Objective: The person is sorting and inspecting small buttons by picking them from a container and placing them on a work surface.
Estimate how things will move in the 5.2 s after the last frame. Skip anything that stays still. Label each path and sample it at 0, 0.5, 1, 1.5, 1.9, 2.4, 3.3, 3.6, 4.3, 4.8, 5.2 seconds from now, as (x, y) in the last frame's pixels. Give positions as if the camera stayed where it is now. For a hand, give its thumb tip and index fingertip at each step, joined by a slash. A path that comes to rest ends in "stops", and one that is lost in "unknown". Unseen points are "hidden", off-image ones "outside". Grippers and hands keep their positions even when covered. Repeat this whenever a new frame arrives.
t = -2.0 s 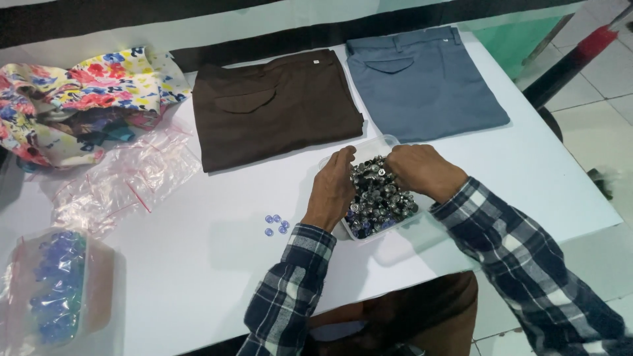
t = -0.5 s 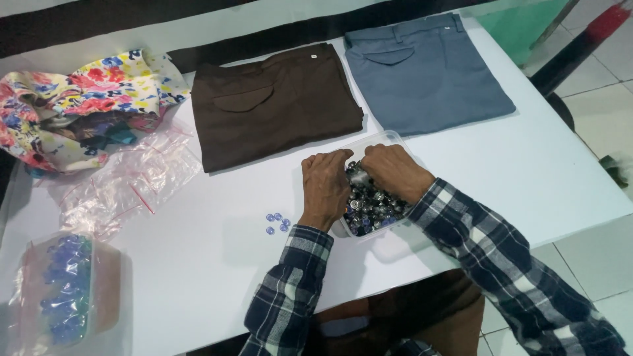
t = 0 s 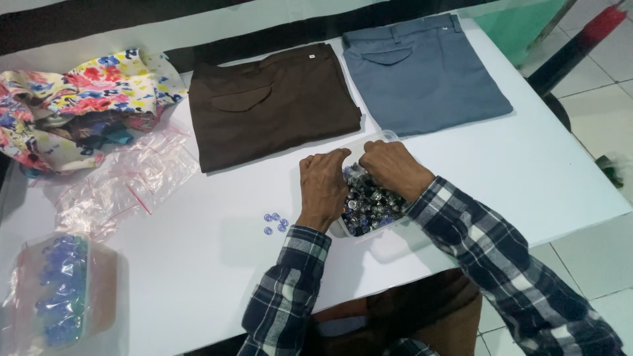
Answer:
left hand: (338, 165)/(349, 153) (338, 170)/(350, 154) (337, 169)/(349, 153) (339, 174)/(351, 153) (349, 178)/(354, 156) (351, 175)/(356, 168) (351, 166)/(360, 158) (347, 165)/(350, 156) (340, 161)/(343, 147) (340, 165)/(349, 155) (345, 171)/(348, 153)
right hand: (377, 166)/(375, 164) (363, 172)/(359, 170) (369, 164)/(362, 166) (362, 169)/(357, 168) (360, 166)/(352, 167) (360, 170)/(353, 174) (360, 163)/(353, 164) (357, 155)/(350, 163) (356, 168)/(349, 162) (356, 167)/(350, 164) (358, 164)/(348, 159)

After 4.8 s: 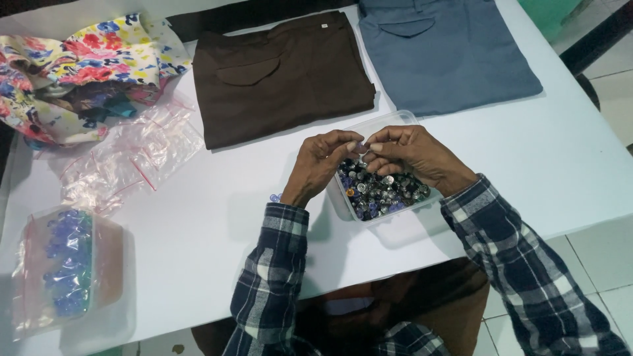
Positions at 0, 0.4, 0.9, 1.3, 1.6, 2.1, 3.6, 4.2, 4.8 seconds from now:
left hand: (355, 145)/(365, 135) (360, 152)/(364, 132) (361, 151)/(361, 134) (360, 152)/(360, 137) (360, 152)/(360, 136) (360, 149)/(360, 135) (357, 146)/(358, 131) (357, 145)/(358, 129) (367, 154)/(365, 140)
right hand: (372, 148)/(365, 145) (374, 145)/(364, 139) (375, 155)/(368, 148) (369, 157)/(371, 157) (377, 159)/(368, 158) (377, 157)/(372, 155) (368, 150)/(368, 149) (363, 152)/(364, 153) (370, 149)/(366, 144)

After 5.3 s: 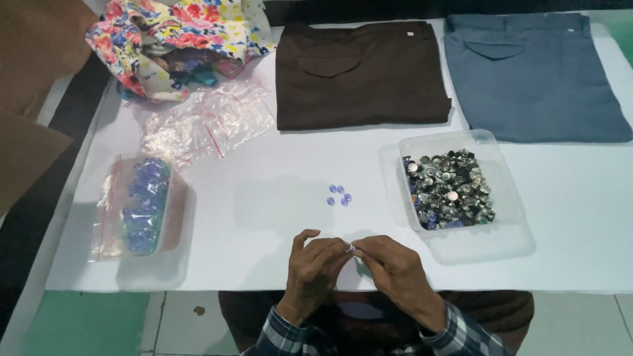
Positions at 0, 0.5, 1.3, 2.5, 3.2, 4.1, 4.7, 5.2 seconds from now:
translucent blue buttons: (351, 248) (335, 224) (328, 215) (330, 207) (332, 201) hidden hidden hidden
left hand: (352, 253)/(347, 246) (333, 230)/(336, 228) (328, 221)/(326, 209) (328, 216)/(322, 198) (332, 209)/(325, 191) (244, 166)/(226, 139) (234, 166)/(222, 141) (234, 166)/(219, 142)
right hand: (358, 258)/(353, 243) (336, 229)/(333, 222) (337, 222)/(335, 201) (343, 220)/(352, 194) (336, 210)/(340, 186) (239, 149)/(230, 135) (238, 143)/(237, 138) (244, 145)/(241, 141)

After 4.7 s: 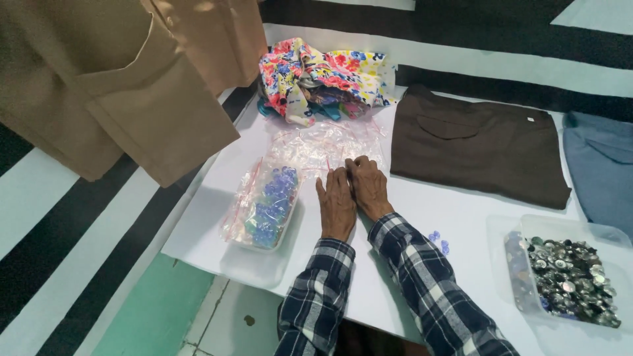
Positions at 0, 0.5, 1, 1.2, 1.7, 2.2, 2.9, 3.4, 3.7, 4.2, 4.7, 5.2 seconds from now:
small clear zip bag: hidden (347, 156) (347, 156) (364, 157) (436, 200) (452, 200) (473, 206) (478, 230) (489, 252) (477, 261) (428, 253) (433, 248)
cluster of blue buttons: (439, 242) (439, 242) (439, 242) (439, 242) (439, 242) (439, 242) (439, 242) (439, 242) (439, 242) (439, 242) (448, 244) (457, 248)
left hand: (346, 192)/(345, 168) (349, 193)/(344, 168) (348, 185)/(343, 166) (352, 173)/(346, 160) (435, 208)/(437, 201) (465, 220)/(454, 211) (461, 218)/(463, 210) (471, 231)/(484, 214) (476, 261)/(498, 252) (465, 272)/(467, 267) (415, 257)/(422, 251) (430, 251)/(434, 247)
right hand: (350, 173)/(349, 169) (357, 177)/(355, 172) (373, 155)/(366, 154) (387, 162)/(380, 159) (446, 203)/(438, 196) (463, 221)/(462, 219) (478, 229)/(480, 221) (490, 243)/(478, 240) (502, 265)/(489, 266) (503, 270)/(489, 267) (449, 259)/(448, 235) (466, 255)/(466, 242)

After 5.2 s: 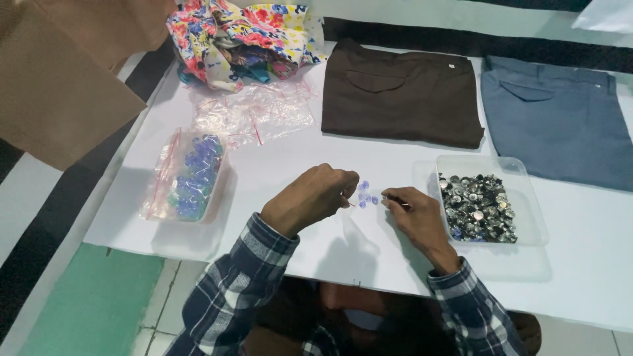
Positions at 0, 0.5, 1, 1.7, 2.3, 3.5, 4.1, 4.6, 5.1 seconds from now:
cluster of blue buttons: (366, 195) (366, 195) (364, 192) (361, 205) (332, 211) (335, 208) (340, 211) (362, 206) (350, 211)
left hand: (345, 204)/(348, 199) (350, 203)/(353, 197) (335, 197)/(338, 192) (344, 198)/(347, 191) (329, 196)/(332, 191) (331, 195)/(334, 188) (335, 196)/(338, 190) (354, 209)/(353, 153) (351, 203)/(350, 193)
right hand: (386, 204)/(386, 192) (368, 197)/(362, 184) (366, 204)/(366, 198) (362, 194)/(354, 181) (363, 195)/(357, 187) (359, 213)/(350, 207) (354, 185)/(350, 173) (363, 202)/(364, 194) (361, 197)/(358, 192)

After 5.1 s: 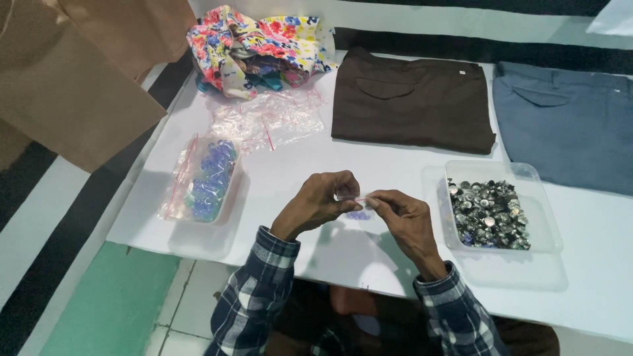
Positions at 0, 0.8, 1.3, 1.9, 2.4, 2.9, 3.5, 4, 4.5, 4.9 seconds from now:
small clear zip bag: (359, 207) (244, 172) (205, 171) (205, 175) stops
cluster of blue buttons: (358, 215) (252, 179) (212, 175) hidden hidden hidden hidden hidden hidden hidden
left hand: (359, 207)/(358, 197) (229, 157)/(223, 154) (182, 169)/(163, 162) (184, 180)/(186, 171) (163, 175)/(165, 172) (157, 178)/(152, 174) (398, 201)/(403, 190) (450, 198)/(473, 177) (450, 196)/(468, 193) (461, 207)/(460, 211)
right hand: (369, 202)/(366, 196) (254, 183)/(256, 170) (214, 180)/(223, 160) (211, 203)/(206, 184) (213, 210)/(197, 193) (225, 208)/(212, 185) (422, 198)/(418, 190) (472, 209)/(460, 199) (498, 210)/(500, 204) (514, 223)/(509, 223)

